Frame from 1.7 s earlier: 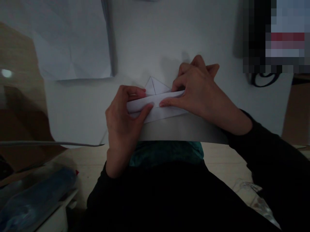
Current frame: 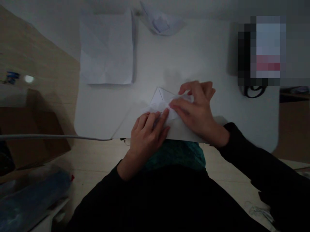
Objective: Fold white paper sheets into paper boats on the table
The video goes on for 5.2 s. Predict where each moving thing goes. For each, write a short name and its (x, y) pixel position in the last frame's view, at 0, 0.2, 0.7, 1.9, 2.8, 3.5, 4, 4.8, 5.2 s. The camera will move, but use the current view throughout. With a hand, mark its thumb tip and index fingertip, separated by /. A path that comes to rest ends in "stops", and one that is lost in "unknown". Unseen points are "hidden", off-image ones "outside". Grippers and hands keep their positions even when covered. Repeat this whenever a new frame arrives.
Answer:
partly folded white paper boat: (164, 106) (164, 106) (163, 108) (162, 111) (164, 118) (167, 124) (165, 128) (166, 124) (176, 109)
left hand: (166, 127)/(167, 112) (167, 128)/(165, 111) (148, 130)/(146, 119) (166, 138)/(153, 117) (147, 127)/(127, 106) (152, 126)/(129, 108) (143, 131)/(138, 134) (138, 133)/(131, 139) (154, 118)/(139, 103)
right hand: (171, 108)/(169, 104) (176, 116)/(162, 111) (194, 111)/(182, 107) (202, 116)/(196, 106) (182, 122)/(185, 111) (181, 126)/(186, 124) (186, 127)/(188, 127) (183, 123)/(189, 122) (196, 112)/(207, 111)

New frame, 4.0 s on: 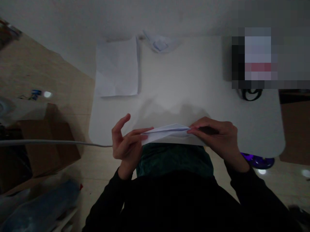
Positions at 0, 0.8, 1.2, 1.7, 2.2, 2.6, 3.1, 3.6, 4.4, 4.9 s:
partly folded white paper boat: (169, 132) (169, 129) (178, 115) (197, 85) (181, 83) (179, 89) (183, 90) (182, 92) (182, 89) (182, 89)
left hand: (149, 136)/(145, 139) (145, 137)/(139, 144) (159, 124)/(145, 111) (210, 69)/(209, 66) (175, 85)/(176, 82) (170, 101)/(171, 98) (181, 95)/(174, 96) (173, 98)/(163, 103) (182, 95)/(175, 91) (182, 95)/(174, 91)
right hand: (188, 131)/(191, 131) (186, 128)/(191, 127) (197, 117)/(206, 115) (207, 82)/(197, 81) (194, 87)/(186, 89) (186, 105)/(183, 103) (192, 98)/(197, 99) (190, 97)/(200, 96) (187, 94)/(197, 89) (188, 93)/(194, 88)

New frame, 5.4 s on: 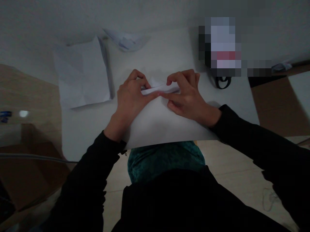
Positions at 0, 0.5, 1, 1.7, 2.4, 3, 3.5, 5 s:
partly folded white paper boat: (159, 86) (161, 89) (158, 88) (154, 90) (156, 84) (147, 86) (153, 75) (165, 79)
left hand: (161, 94)/(150, 92) (157, 94)/(149, 92) (157, 93)/(148, 91) (154, 104)/(145, 80) (158, 110)/(147, 75) (136, 79)/(140, 67) (136, 75)/(132, 62) (172, 78)/(169, 77)
right hand: (162, 102)/(159, 95) (176, 92)/(171, 87) (169, 101)/(158, 99) (171, 100)/(160, 99) (161, 91)/(166, 88) (156, 96)/(159, 94) (157, 85)/(172, 71) (177, 68)/(185, 51)

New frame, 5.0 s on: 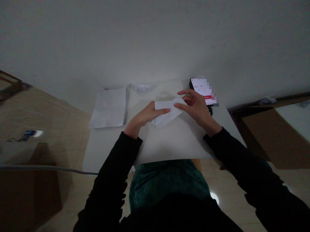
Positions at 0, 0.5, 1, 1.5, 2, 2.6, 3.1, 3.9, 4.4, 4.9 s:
partly folded white paper boat: (167, 111) (167, 110) (165, 110) (166, 111) (167, 112) (169, 110) (169, 93) stops
left hand: (171, 111)/(170, 109) (172, 111)/(166, 110) (170, 108)/(162, 112) (171, 111)/(163, 115) (171, 109)/(165, 111) (171, 103)/(170, 96) (156, 92)/(153, 89) (153, 93)/(153, 90) (150, 100)/(157, 94) (156, 93)/(150, 97)
right hand: (173, 106)/(179, 97) (177, 100)/(177, 105) (175, 105)/(176, 107) (175, 112)/(176, 113) (173, 113)/(175, 114) (174, 107)/(174, 110) (179, 101)/(181, 101) (178, 101)/(180, 100) (182, 96)/(186, 95) (179, 98)/(190, 104)

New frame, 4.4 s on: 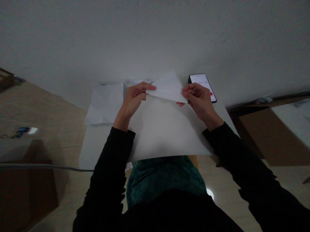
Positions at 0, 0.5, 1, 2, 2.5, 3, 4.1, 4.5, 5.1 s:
partly folded white paper boat: (169, 88) (166, 88) (168, 86) (168, 90) (168, 92) (169, 92) (162, 91) (163, 90) (169, 90)
left hand: (148, 96)/(155, 90) (154, 89)/(148, 93) (159, 88)/(152, 86) (159, 91)/(154, 92) (157, 92)/(152, 93) (171, 96)/(166, 81) (174, 101)/(171, 99) (172, 101)/(170, 99) (166, 95)/(160, 89)
right hand: (180, 92)/(184, 92) (177, 95)/(188, 101) (177, 94)/(183, 89) (177, 94)/(179, 97) (176, 96)/(177, 98) (177, 101)/(175, 104) (172, 101)/(176, 103) (169, 104)/(178, 105) (181, 89)/(183, 86)

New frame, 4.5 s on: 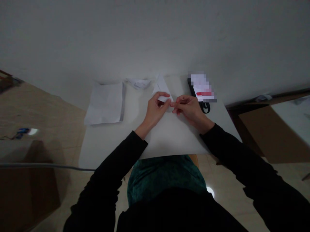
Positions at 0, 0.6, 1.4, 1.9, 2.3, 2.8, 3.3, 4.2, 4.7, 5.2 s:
partly folded white paper boat: (161, 88) (167, 89) (165, 102) (164, 104) (162, 103) (161, 103) (162, 102) (166, 89) (167, 88) (165, 90)
left hand: (171, 100)/(169, 97) (164, 94)/(158, 88) (169, 99)/(163, 104) (167, 101)/(156, 108) (166, 101)/(155, 108) (165, 102)/(159, 106) (166, 97)/(160, 105) (156, 85)/(152, 101) (160, 87)/(154, 100) (153, 84)/(149, 101)
right hand: (168, 103)/(177, 104) (180, 87)/(182, 85) (175, 96)/(171, 101) (173, 100)/(170, 109) (169, 102)/(175, 111) (170, 105)/(175, 113) (168, 101)/(174, 111) (175, 91)/(175, 100) (177, 88)/(177, 97) (172, 93)/(174, 105)

